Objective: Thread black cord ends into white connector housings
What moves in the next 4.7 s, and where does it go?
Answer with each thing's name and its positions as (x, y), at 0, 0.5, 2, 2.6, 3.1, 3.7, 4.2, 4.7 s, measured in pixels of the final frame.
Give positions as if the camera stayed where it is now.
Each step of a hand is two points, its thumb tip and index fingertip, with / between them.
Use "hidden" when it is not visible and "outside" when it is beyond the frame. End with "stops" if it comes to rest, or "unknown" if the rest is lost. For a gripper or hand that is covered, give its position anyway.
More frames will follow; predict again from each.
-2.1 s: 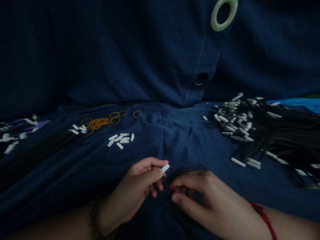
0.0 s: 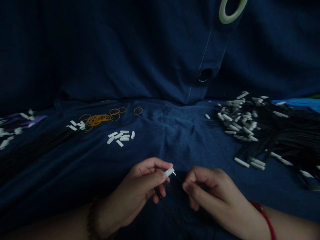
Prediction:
thin black cords: (181, 190) (181, 192) (186, 196) (186, 194) (181, 193) (184, 193) (185, 191) (200, 202)
left hand: (167, 173)/(171, 168) (171, 178)/(174, 172) (170, 173)/(171, 168) (169, 172)/(172, 168) (170, 172)/(172, 168) (171, 175)/(173, 168) (167, 171)/(171, 165) (167, 172)/(170, 165)
right hand: (184, 182)/(188, 198) (184, 184)/(187, 197) (214, 183)/(207, 175) (223, 232)/(200, 239) (182, 195)/(170, 200) (181, 194)/(182, 202) unknown

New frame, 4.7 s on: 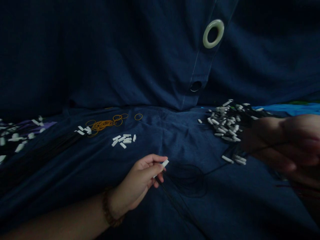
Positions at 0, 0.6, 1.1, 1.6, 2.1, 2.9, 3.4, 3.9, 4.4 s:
white connector housings: (164, 164) (164, 171) (165, 170) (167, 170) (168, 173) (173, 172) (170, 171) (165, 173) (163, 168)
thin black cords: (187, 181) (175, 189) (177, 181) (177, 182) (177, 182) (184, 193) (182, 195) (175, 184) (175, 186)
left hand: (165, 165)/(167, 160) (166, 171)/(168, 166) (165, 170)/(167, 166) (167, 172)/(169, 168) (171, 176)/(172, 172) (176, 178)/(176, 170) (174, 175)/(172, 167) (168, 174)/(168, 171) (164, 170)/(165, 164)
right hand: outside/(273, 158) (177, 184)/(182, 194) (184, 182)/(188, 194) (184, 182)/(189, 195) (178, 179)/(178, 189) (179, 177)/(182, 188) (177, 176)/(179, 185) (176, 178)/(177, 186) (175, 180)/(175, 185)

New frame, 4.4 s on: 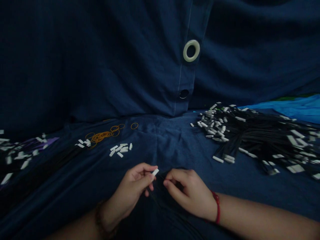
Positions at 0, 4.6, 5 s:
thin black cords: (166, 189) (173, 182) (166, 186)
right hand: (166, 183)/(166, 188) (200, 148)/(182, 152) (167, 184)/(172, 194)

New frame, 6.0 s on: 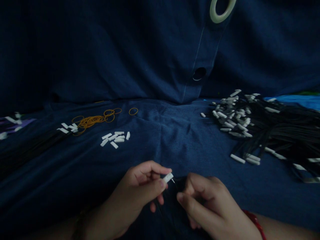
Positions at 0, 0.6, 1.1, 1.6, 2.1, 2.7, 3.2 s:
white connector housings: (168, 178) (169, 181) (169, 182) (171, 185) (171, 187) (171, 184) (172, 188)
thin black cords: (177, 196) (177, 197) (176, 198) (177, 200) stops
left hand: (168, 182)/(170, 177) (171, 185)/(171, 179) (169, 187)/(172, 181) (170, 189)/(176, 183) (171, 190)/(177, 185) (172, 188)/(174, 183) (174, 190)/(177, 185)
right hand: (179, 192)/(190, 209) (178, 193)/(188, 210) (181, 194)/(182, 205) (182, 193)/(185, 209) (184, 197)/(189, 213) (183, 194)/(191, 213) (182, 194)/(188, 212)

